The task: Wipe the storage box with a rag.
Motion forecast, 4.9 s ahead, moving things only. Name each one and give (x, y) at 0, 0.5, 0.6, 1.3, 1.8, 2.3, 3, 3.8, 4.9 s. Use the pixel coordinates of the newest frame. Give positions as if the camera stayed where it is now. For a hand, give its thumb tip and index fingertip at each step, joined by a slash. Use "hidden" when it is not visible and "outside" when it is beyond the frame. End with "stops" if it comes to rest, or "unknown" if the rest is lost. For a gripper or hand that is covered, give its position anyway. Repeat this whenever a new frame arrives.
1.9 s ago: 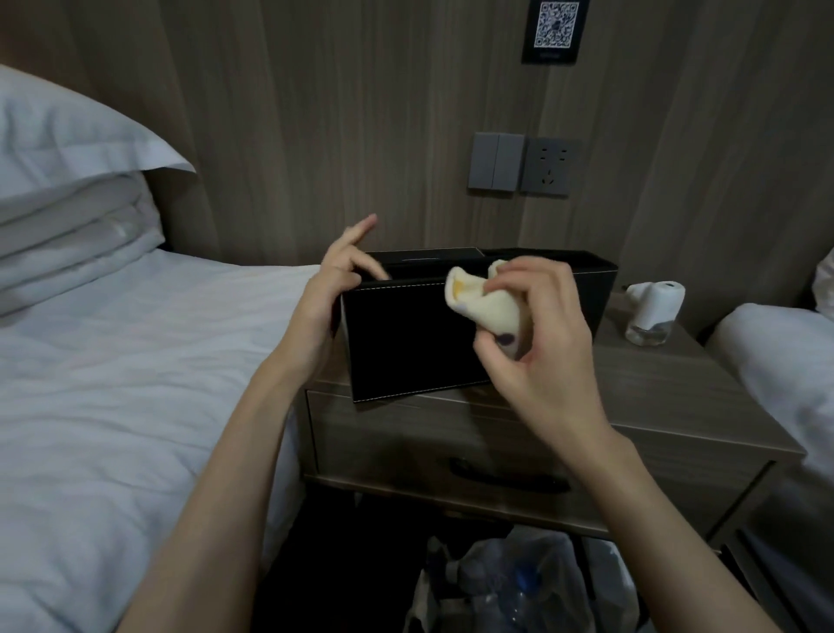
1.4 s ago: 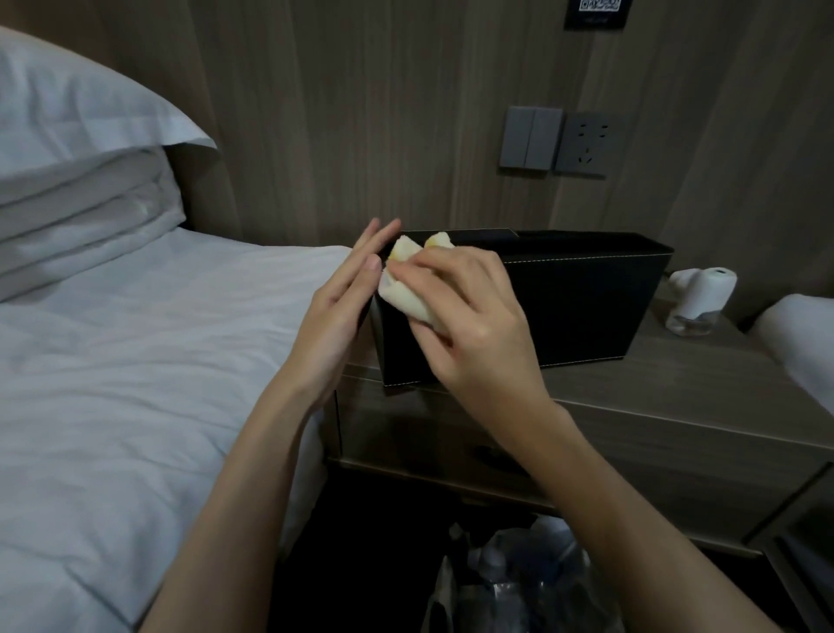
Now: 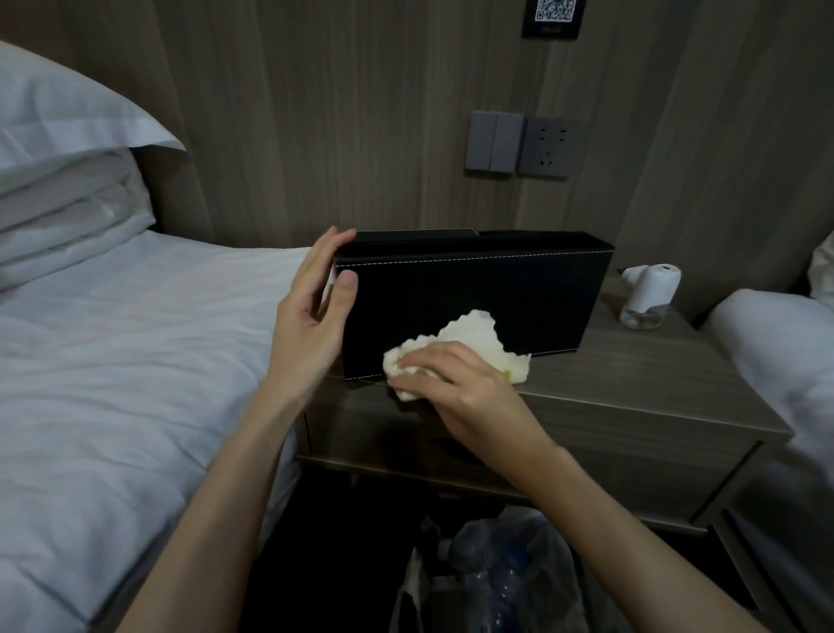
black leather storage box: (467, 298) (466, 305) (468, 304) (460, 302) (465, 296) (458, 295) (469, 294) (441, 296) (418, 297)
cream spotted rag: (456, 350) (477, 263) (474, 284) (503, 282) (497, 308) (536, 282) (536, 321) (554, 277) (539, 364)
left hand: (353, 266)/(360, 233) (356, 268)/(360, 234) (353, 267)/(359, 234) (351, 267)/(358, 234) (354, 262)/(359, 232) (377, 280)/(382, 219) (470, 273)/(477, 236) (428, 258)/(443, 236) (408, 235)/(416, 242)
right hand: (427, 385)/(396, 374) (460, 300)/(442, 272) (457, 318)/(439, 293) (496, 313)/(475, 303) (483, 343)/(456, 327) (539, 317)/(507, 301) (516, 358)/(484, 339) (519, 318)/(486, 286) (533, 380)/(507, 373)

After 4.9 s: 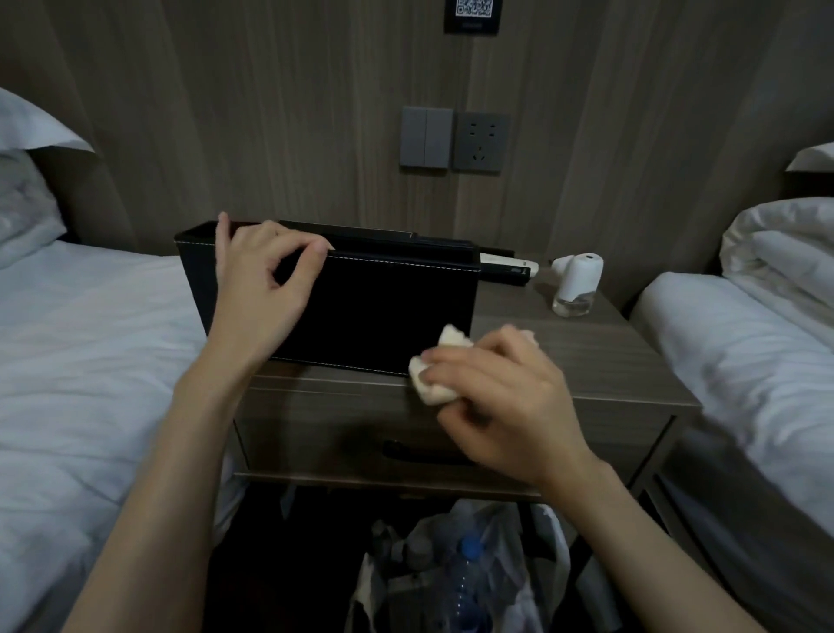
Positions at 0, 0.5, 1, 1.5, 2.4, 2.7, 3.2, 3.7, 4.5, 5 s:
black leather storage box: (339, 300) (336, 298) (356, 302) (366, 310) (368, 303) (367, 302) (370, 304) (371, 298) (270, 288) (273, 272)
cream spotted rag: (450, 363) (540, 290) (401, 310) (408, 388) (453, 375) (474, 283) (487, 352) (573, 348) stops
left hand: (322, 237)/(335, 244) (451, 253)/(453, 268) (374, 254)/(374, 290) (363, 262)/(362, 288) (368, 275)/(376, 280) (368, 277)/(372, 282) (367, 277)/(372, 285) (391, 302)/(378, 272) (190, 283)/(134, 240) (366, 319)/(343, 310)
right hand: (455, 378)/(430, 372) (546, 312)/(548, 261) (424, 337)/(410, 296) (402, 423)/(379, 398) (432, 402)/(418, 392) (501, 316)/(477, 283) (502, 373)/(473, 359) (474, 299)/(464, 253) (366, 354)/(311, 289) (378, 323)/(359, 253)

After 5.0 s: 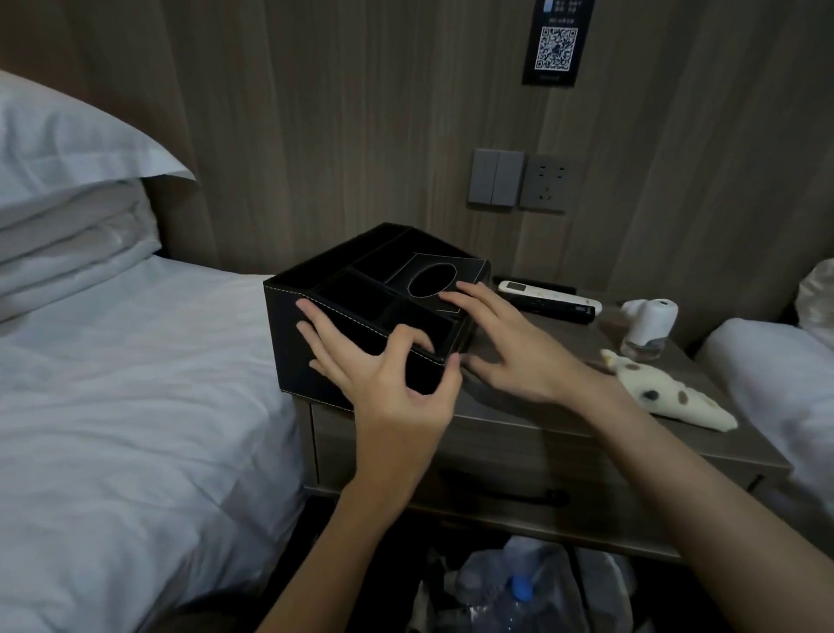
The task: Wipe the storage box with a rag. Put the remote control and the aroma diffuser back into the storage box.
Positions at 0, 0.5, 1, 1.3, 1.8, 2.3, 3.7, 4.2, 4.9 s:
black leather storage box: (378, 307) (418, 314) (415, 302) (412, 299) (408, 298) (407, 294) (475, 332) stops
white remote control: (550, 295) (550, 295) (550, 295) (550, 295) (542, 292) (540, 294) (570, 152) (490, 164) (377, 195)
long black remote control: (545, 308) (545, 308) (545, 308) (545, 308) (543, 306) (540, 304) (632, 191) (564, 161) (442, 180)
left hand: (457, 355)/(436, 346) (369, 334)/(360, 326) (313, 297)/(305, 272) (454, 309)/(444, 270) (474, 313)/(464, 291) (478, 308)/(468, 288) (546, 286)/(535, 260) (462, 72)/(470, 99) (361, 149)/(363, 140)
right hand: (458, 357)/(444, 290) (423, 364)/(416, 297) (430, 354)/(394, 293) (565, 278)/(554, 242) (522, 315)/(535, 283) (522, 311)/(542, 293) (565, 177)/(578, 163) (497, 157)/(525, 121) (436, 134)/(436, 122)

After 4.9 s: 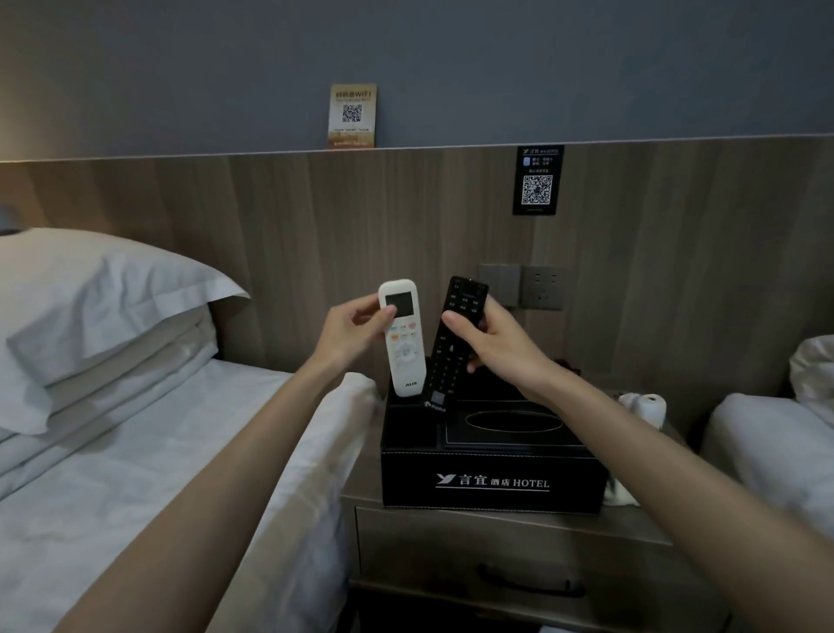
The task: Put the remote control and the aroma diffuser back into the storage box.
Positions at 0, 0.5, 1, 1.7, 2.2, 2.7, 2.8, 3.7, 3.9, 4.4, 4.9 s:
white remote control: (404, 339) (408, 357) (406, 368) (417, 361) stops
long black remote control: (452, 343) (420, 395) (414, 408) (413, 402) (412, 397) (412, 397) (412, 397) (412, 397) hidden hidden hidden
short black remote control: (556, 374) (556, 374) (556, 374) (556, 374) (556, 374) (529, 367) (532, 369) (539, 274) (516, 281) (403, 364) (404, 377)
left hand: (390, 309)/(391, 297) (404, 349)/(411, 337) (403, 364)/(405, 354) (483, 343)/(495, 322) (532, 368)/(523, 341) (522, 363)/(510, 363) (523, 361)/(510, 363) (521, 315)/(507, 292) (496, 277)/(493, 261) (388, 341)/(393, 325) (395, 356)/(403, 338)
right hand: (446, 311)/(445, 301) (405, 384)/(405, 370) (411, 391)/(436, 406) (557, 388)/(554, 368) (595, 370)/(581, 364) (543, 371)/(544, 355) (545, 376)/(543, 362) (541, 304)/(551, 277) (519, 315)/(528, 280) (425, 393)/(425, 381) (420, 403)/(422, 393)

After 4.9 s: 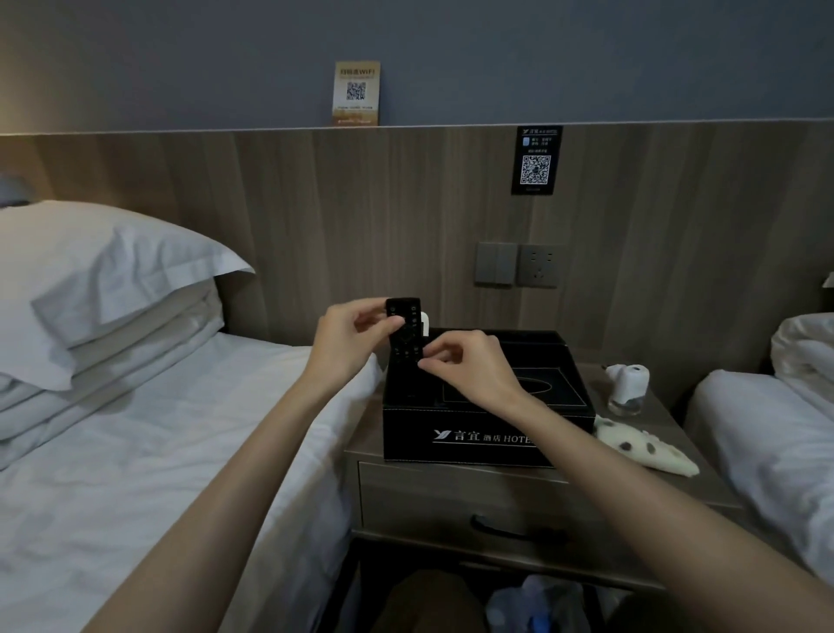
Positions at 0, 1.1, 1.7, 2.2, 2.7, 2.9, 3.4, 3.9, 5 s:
long black remote control: hidden (411, 339) (422, 361) stops
short black remote control: (405, 339) (398, 366) (402, 381) (404, 373) stops
white plug-in aroma diffuser: (628, 389) (628, 389) (628, 389) (628, 389) (624, 386) (623, 386) (593, 302) (519, 322) (471, 309)
left hand: (398, 319)/(405, 303) (394, 352)/(399, 343) (405, 359)/(395, 335) (524, 380)/(517, 356) (516, 384)/(508, 385) (514, 384)/(508, 384) (552, 367)/(527, 327) (532, 357)/(501, 312) (485, 399)/(480, 369)
right hand: (420, 364)/(421, 356) (417, 339)/(416, 331) (442, 351)/(432, 331) (600, 370)/(592, 346) (605, 386)/(636, 362) (609, 382)/(638, 369) (588, 314)/(597, 277) (536, 325)/(522, 283) (460, 314)/(460, 288)

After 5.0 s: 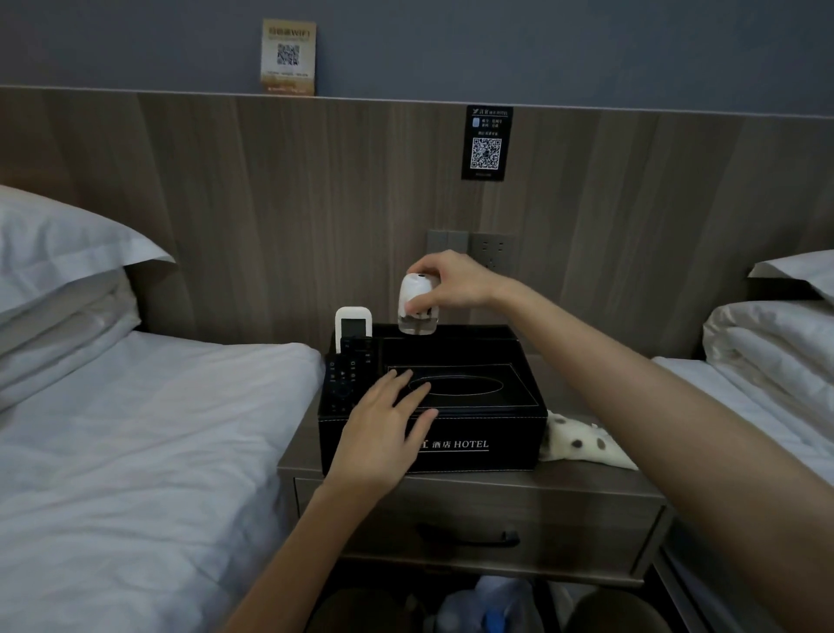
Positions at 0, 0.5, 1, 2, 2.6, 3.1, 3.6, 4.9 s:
black leather storage box: (433, 399) (433, 399) (433, 399) (432, 408) (427, 393) (420, 351) (411, 327) (415, 333)
cream spotted rag: (582, 442) (582, 442) (582, 442) (582, 442) (582, 442) (582, 442) (582, 442) (566, 440)
white plug-in aroma diffuser: (417, 304) (408, 306) (405, 320) (406, 279) stops
left hand: (433, 404)/(427, 370) (431, 410)/(427, 380) (431, 410)/(425, 385) (373, 433)/(339, 381) (378, 422)/(328, 379) (375, 373)/(334, 337) (374, 347)/(337, 315) (441, 380)/(422, 345)
right hand: (405, 310)/(405, 281) (394, 309)/(396, 285) (393, 330)/(394, 309) (481, 420)/(473, 374) (470, 415)/(460, 370) (451, 371)/(445, 335) (441, 344)/(437, 313) (560, 420)/(563, 405)

